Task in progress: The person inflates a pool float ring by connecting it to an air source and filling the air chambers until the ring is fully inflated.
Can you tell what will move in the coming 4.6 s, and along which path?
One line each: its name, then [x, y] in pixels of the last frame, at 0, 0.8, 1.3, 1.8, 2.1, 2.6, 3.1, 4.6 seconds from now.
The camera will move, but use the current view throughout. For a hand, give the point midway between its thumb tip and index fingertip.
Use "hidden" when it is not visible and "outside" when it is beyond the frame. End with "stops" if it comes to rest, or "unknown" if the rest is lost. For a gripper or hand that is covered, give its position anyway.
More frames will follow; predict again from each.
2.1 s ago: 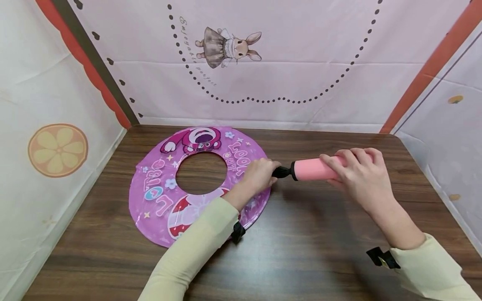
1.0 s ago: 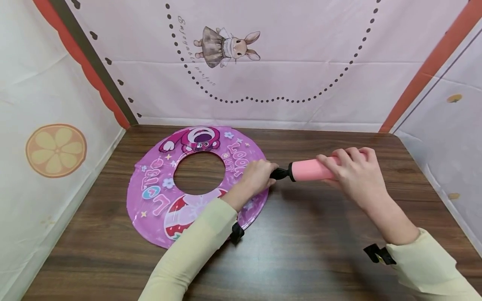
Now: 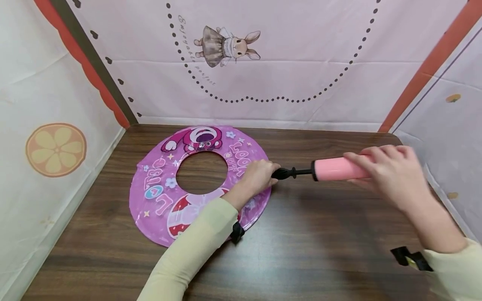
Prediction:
pink hand air pump: [334, 169] [350, 165] [321, 170] [325, 169] [370, 164] [318, 171] [324, 170] [342, 168]
right hand: [348, 167] [368, 163] [333, 167] [337, 166] [387, 164] [326, 168] [336, 168] [361, 165]

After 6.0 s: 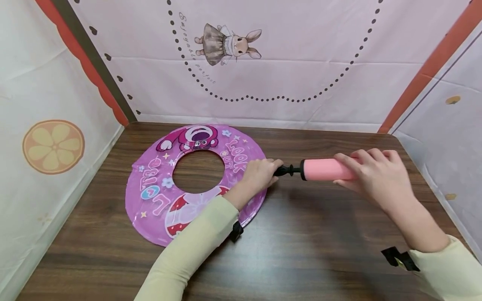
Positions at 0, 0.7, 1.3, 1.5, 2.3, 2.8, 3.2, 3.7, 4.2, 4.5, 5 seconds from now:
pink hand air pump: [322, 170] [328, 165] [311, 165] [327, 165] [316, 165] [329, 166] [367, 164] [312, 166] [341, 167] [371, 165] [317, 166]
right hand: [336, 167] [344, 158] [324, 160] [342, 160] [329, 159] [344, 162] [386, 162] [324, 163] [358, 165] [392, 164] [330, 162]

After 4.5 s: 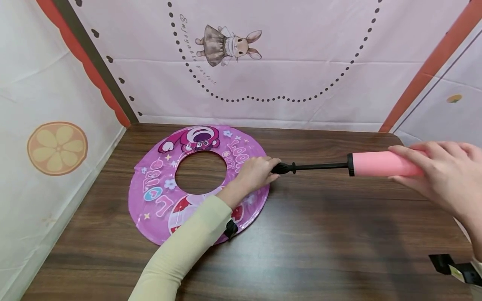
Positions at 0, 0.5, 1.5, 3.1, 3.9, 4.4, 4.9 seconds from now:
pink hand air pump: [372, 164] [318, 166] [353, 165] [352, 160] [332, 166] [339, 165] [310, 166]
right hand: [394, 162] [330, 160] [369, 161] [370, 157] [347, 161] [355, 162] [319, 163]

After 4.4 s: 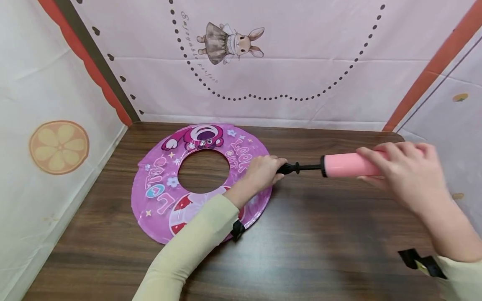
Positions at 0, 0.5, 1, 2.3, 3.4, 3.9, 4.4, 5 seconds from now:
pink hand air pump: [344, 165] [314, 166] [379, 164] [371, 166] [367, 167] [329, 168] [329, 168] [346, 171]
right hand: [362, 162] [325, 163] unknown

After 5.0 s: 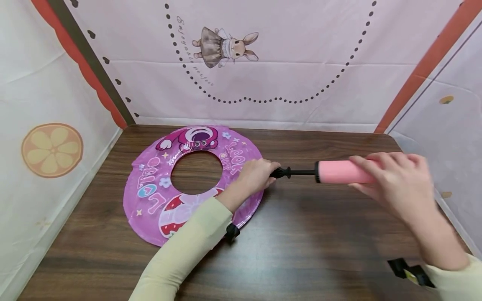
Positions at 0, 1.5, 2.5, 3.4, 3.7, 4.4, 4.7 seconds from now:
pink hand air pump: [337, 171] [307, 169] [332, 168] [353, 169] [343, 169] [316, 170] [359, 166]
right hand: [354, 168] [316, 165] [347, 163] [367, 167] [357, 165] [325, 167] [372, 164]

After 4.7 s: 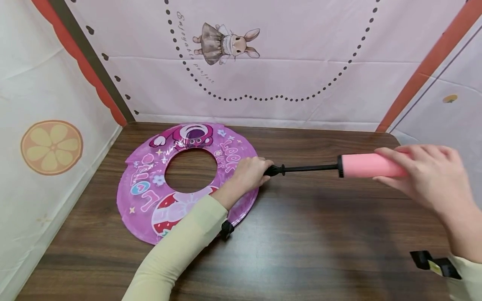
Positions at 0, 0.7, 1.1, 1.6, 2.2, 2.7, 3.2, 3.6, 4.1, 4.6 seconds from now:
pink hand air pump: [361, 166] [303, 168] [324, 169] [361, 166] [305, 169] [371, 164] [313, 167] [316, 167] [369, 165] [312, 168]
right hand: [374, 164] [313, 163] [336, 166] [373, 166] [315, 164] [385, 165] [322, 162] [326, 163] [386, 164] [321, 165]

